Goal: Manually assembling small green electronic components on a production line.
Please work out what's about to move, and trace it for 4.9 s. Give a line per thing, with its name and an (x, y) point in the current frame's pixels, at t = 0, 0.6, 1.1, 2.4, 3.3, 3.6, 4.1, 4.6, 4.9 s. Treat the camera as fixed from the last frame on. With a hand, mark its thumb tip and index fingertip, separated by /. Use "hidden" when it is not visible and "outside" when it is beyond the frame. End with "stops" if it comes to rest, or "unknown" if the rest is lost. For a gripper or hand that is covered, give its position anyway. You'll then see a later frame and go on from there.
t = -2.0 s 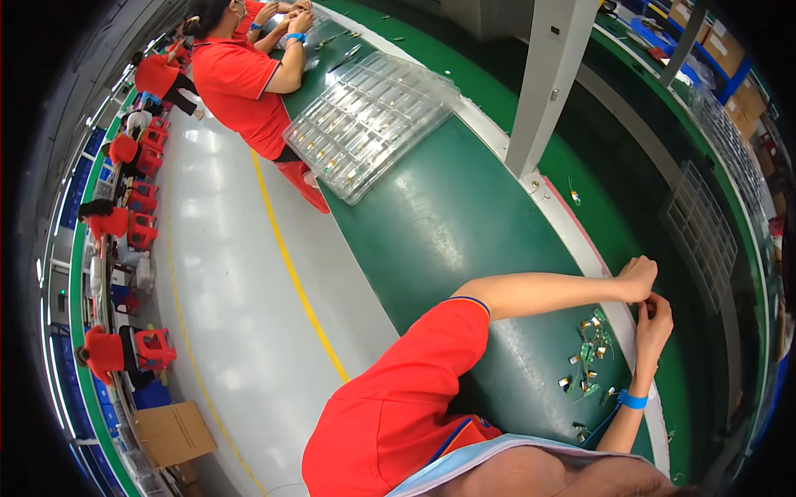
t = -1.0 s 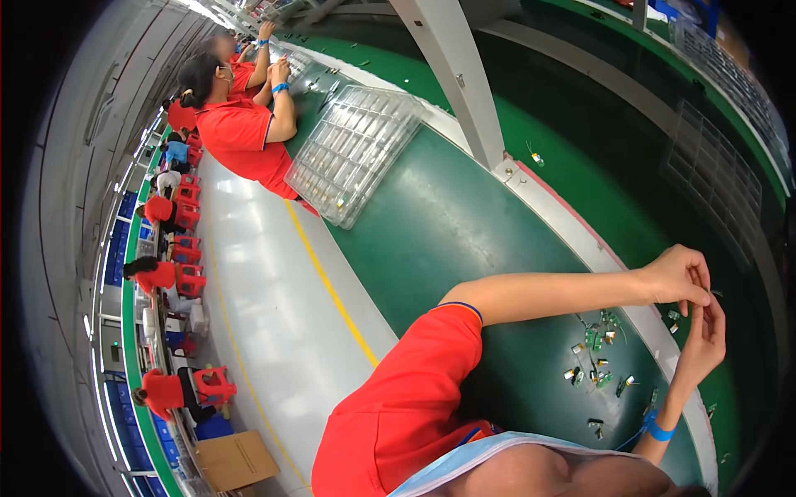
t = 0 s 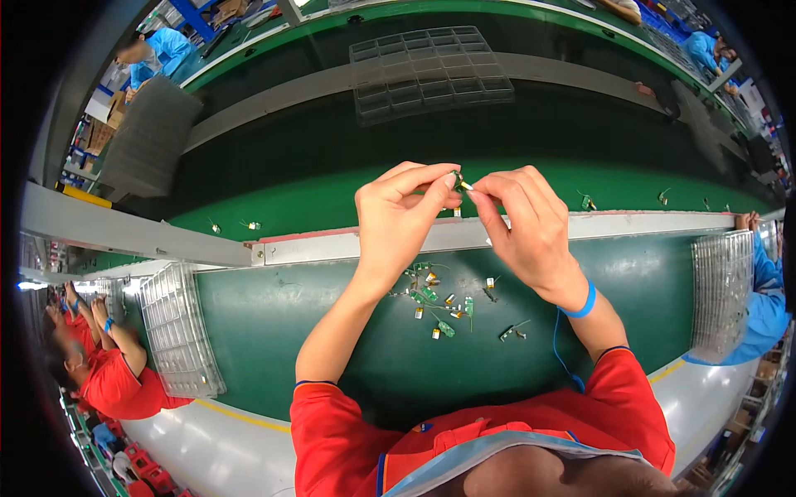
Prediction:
small green circuit board with battery: (460, 183) (475, 182) (483, 183) (317, 182) (254, 240) stops
small green circuit board with battery: hidden hidden hidden hidden hidden (409, 164) (441, 163) (435, 179) (439, 180)
left hand: (449, 181)/(456, 170) (458, 192)/(469, 174) (465, 196)/(469, 176) (357, 175)/(337, 150) (394, 201)/(391, 194) (410, 181)/(404, 153) (416, 170)/(408, 154) (422, 180)/(428, 178) (419, 197)/(426, 188)
right hand: (480, 194)/(486, 187) (482, 196)/(485, 189) (484, 198)/(487, 188) (444, 199)/(433, 177) (452, 184)/(447, 166) (442, 183)/(436, 162) (457, 171)/(455, 150) (447, 182)/(443, 164) (453, 182)/(446, 165)

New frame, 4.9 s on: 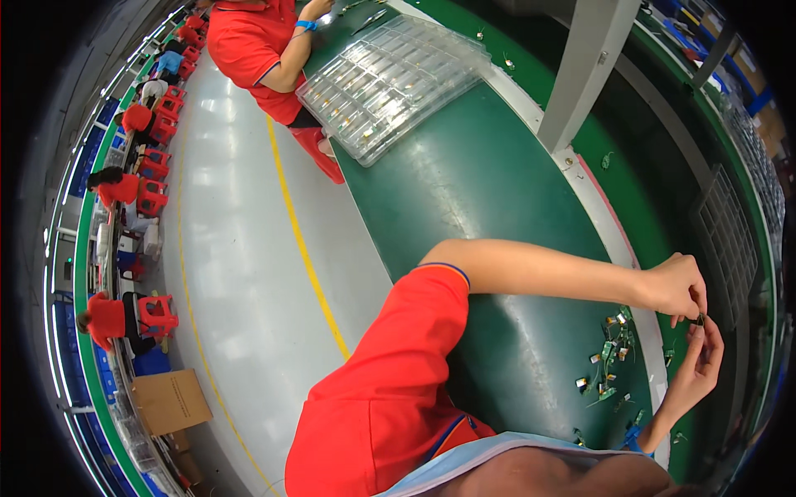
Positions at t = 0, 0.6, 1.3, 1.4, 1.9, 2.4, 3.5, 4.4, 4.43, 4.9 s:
small green circuit board with battery: (699, 321) (670, 237) hidden hidden hidden hidden hidden hidden hidden hidden
small green circuit board with battery: hidden hidden hidden (680, 348) (701, 347) (694, 345) (705, 345) hidden hidden hidden
small green circuit board with battery: hidden hidden hidden hidden hidden hidden (684, 361) (691, 323) (695, 324) (705, 334)
left hand: (689, 313)/(693, 313) (673, 229)/(673, 226) (650, 296)/(657, 283) (673, 336)/(685, 324) (703, 343)/(713, 329) (692, 342)/(700, 333) (689, 355)/(695, 348) (690, 311)/(694, 303) (694, 310)/(698, 304) (700, 319)/(704, 315)
right hand: (699, 331)/(704, 318) (702, 350)/(710, 342) (655, 437)/(659, 433) outside (673, 461)/(695, 455) (689, 366)/(707, 362) (699, 376)/(712, 362) (686, 349)/(699, 342) (690, 349)/(701, 340) (694, 361)/(703, 363)

